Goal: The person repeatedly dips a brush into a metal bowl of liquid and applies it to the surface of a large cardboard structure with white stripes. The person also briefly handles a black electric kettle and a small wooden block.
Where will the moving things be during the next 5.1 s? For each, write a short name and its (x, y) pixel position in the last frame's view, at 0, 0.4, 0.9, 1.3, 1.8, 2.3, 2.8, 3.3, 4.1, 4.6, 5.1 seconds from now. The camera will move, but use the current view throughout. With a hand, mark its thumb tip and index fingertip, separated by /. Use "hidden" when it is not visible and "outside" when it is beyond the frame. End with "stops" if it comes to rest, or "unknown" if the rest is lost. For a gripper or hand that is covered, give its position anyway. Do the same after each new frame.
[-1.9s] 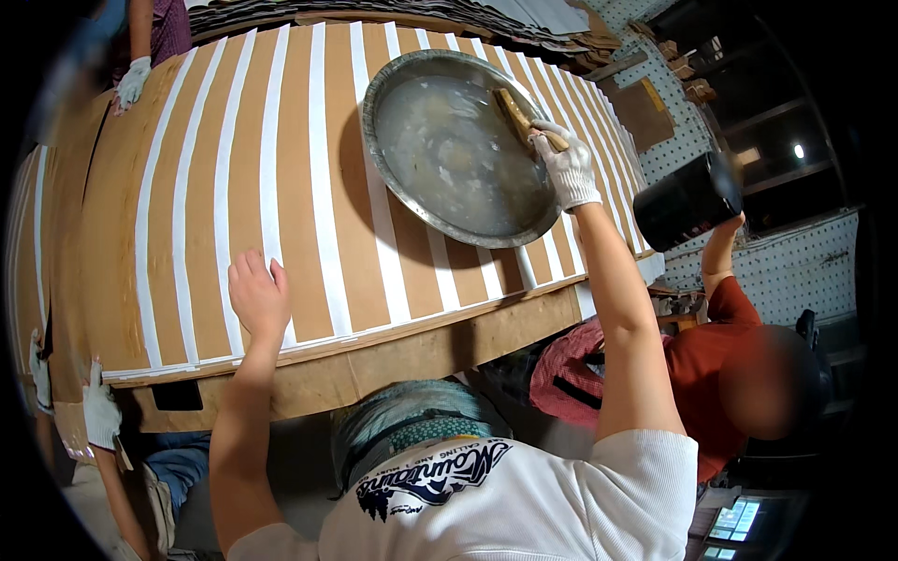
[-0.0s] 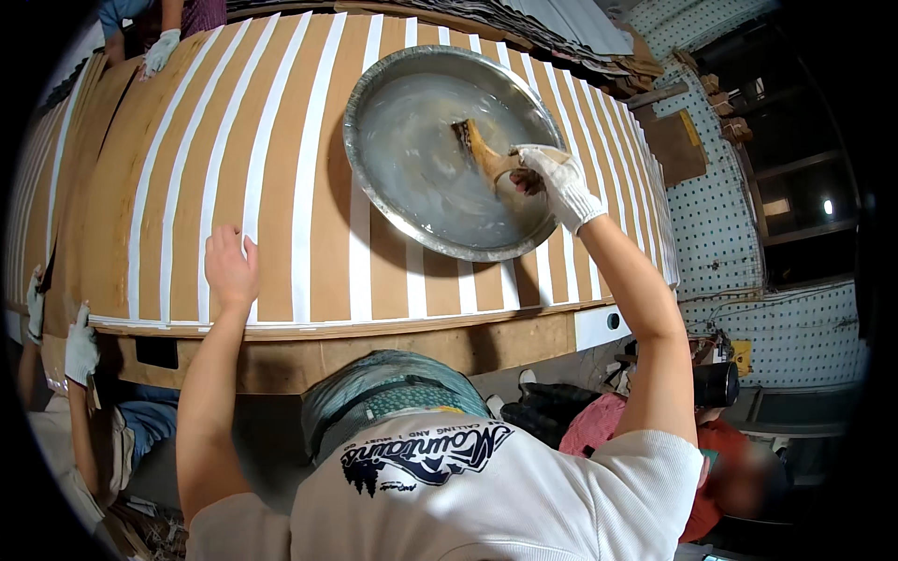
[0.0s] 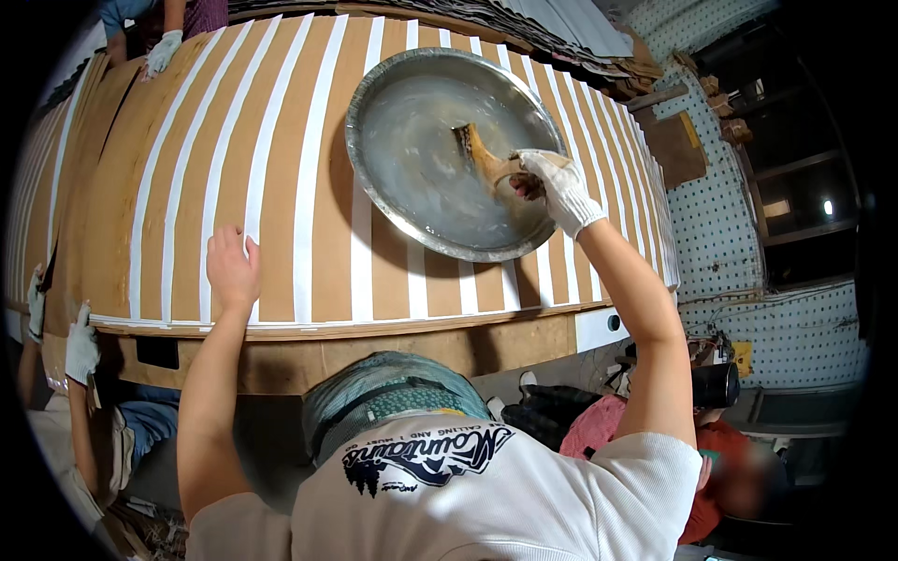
wide wooden-handled brush: (491, 164) (501, 121) (494, 108) (495, 156) (503, 116) (465, 99) (462, 152) (492, 159) (412, 168) (441, 136) (493, 129)
right hand: (527, 155)/(517, 159) (561, 113)/(545, 112) (514, 115)/(508, 105) (527, 154)/(519, 150) (563, 111)/(548, 106) (487, 97)/(479, 88) (490, 158)/(478, 151) (539, 147)/(524, 137) (427, 180)/(430, 171) (444, 125)/(449, 117) (513, 104)/(511, 105)

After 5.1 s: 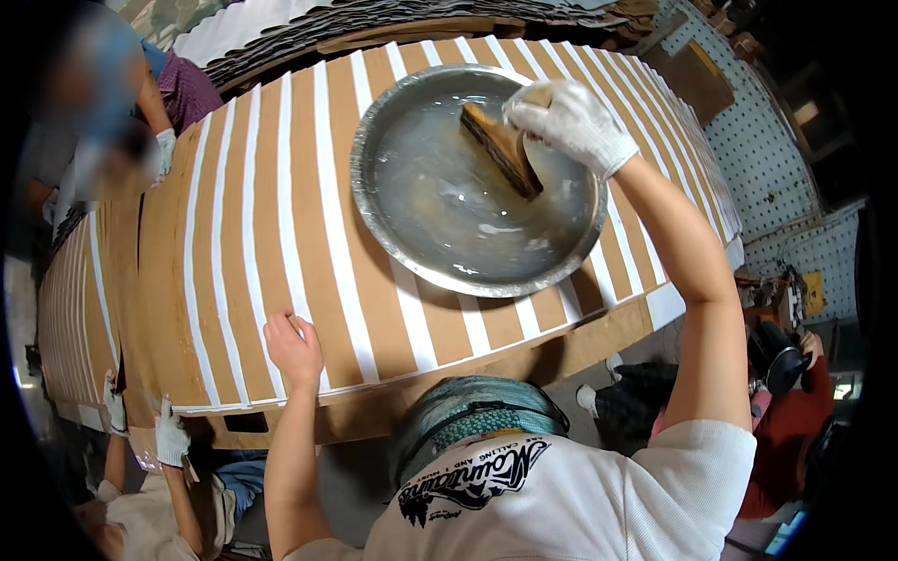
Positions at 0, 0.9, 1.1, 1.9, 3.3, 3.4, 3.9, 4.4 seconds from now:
wide wooden-handled brush: (505, 144) (523, 156) (513, 167) (499, 115) (531, 203) (539, 224) (514, 236) (497, 199)
right hand: (516, 111)/(516, 110) (548, 134)/(544, 146) (537, 146)/(533, 160) (533, 102)/(523, 96) (582, 187)/(559, 174) (586, 207)/(562, 191) (549, 241)/(528, 225) (524, 217)/(506, 199)

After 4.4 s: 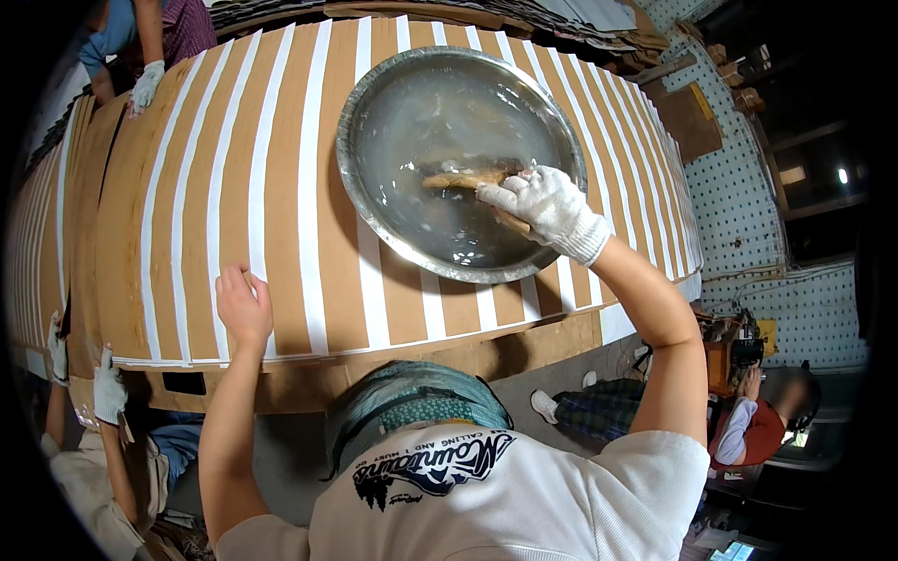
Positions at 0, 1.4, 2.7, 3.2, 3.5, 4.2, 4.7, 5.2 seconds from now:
wide wooden-handled brush: (477, 185) (526, 164) (443, 142) (487, 133) (438, 163) (394, 191) (431, 169) (492, 141)
right hand: (500, 208)/(487, 187) (562, 155)/(551, 159) (479, 150)/(462, 138) (524, 100)/(519, 103) (464, 130)/(465, 133) (411, 215)/(424, 208) (439, 197)/(449, 193) (507, 182)/(504, 155)

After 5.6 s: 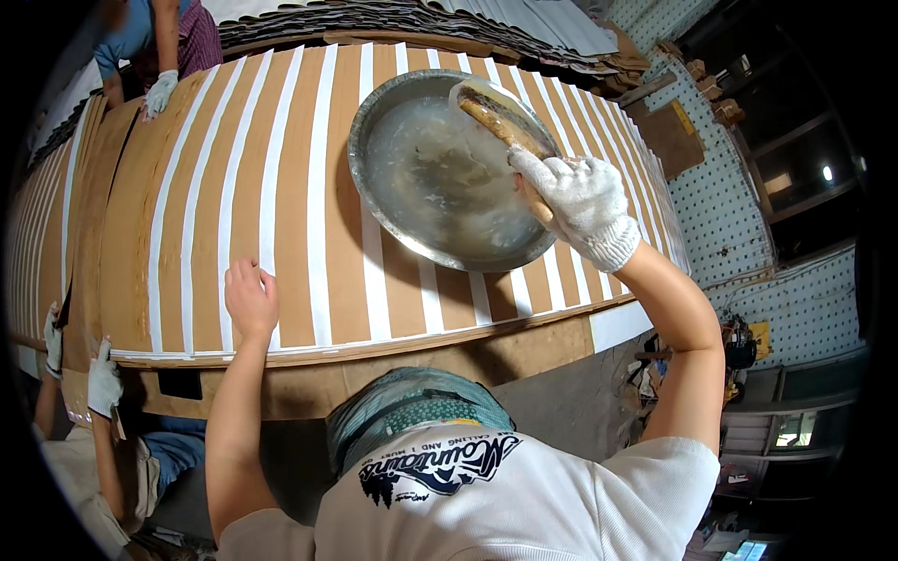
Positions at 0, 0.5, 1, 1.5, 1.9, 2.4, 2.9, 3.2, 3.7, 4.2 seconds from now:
wide wooden-handled brush: (508, 136) (508, 130) (490, 114) (445, 153) (472, 186) (458, 202) (426, 136) (476, 123) (522, 176) (518, 164)
right hand: (536, 187)/(522, 149) (542, 124)/(541, 109) (524, 112)/(517, 103) (468, 157)/(456, 148) (502, 180)/(486, 171) (479, 188)/(468, 182) (437, 108)/(440, 113) (486, 105)/(487, 103) (541, 161)/(539, 167) (568, 157)/(555, 154)

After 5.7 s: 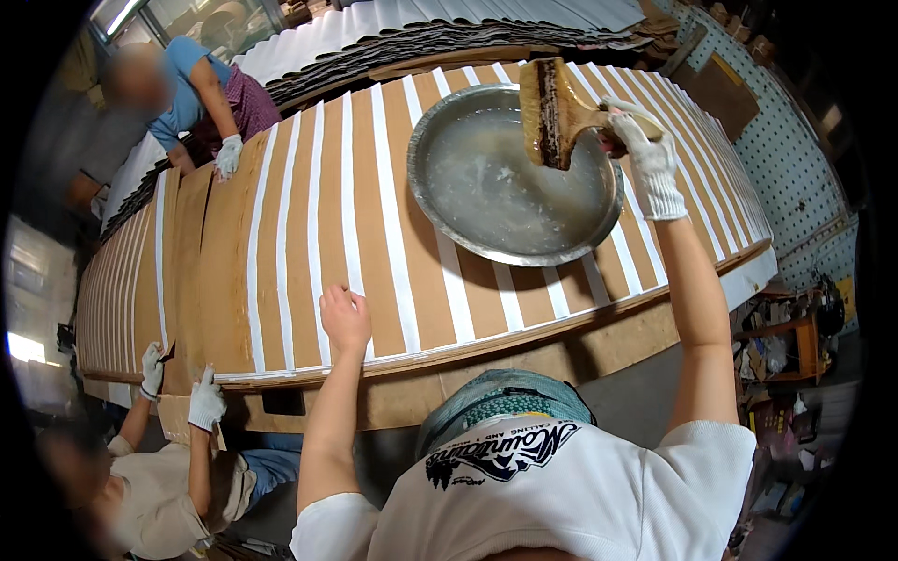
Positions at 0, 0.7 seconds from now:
right hand: (606, 114)/(603, 110) (627, 118)/(613, 117)

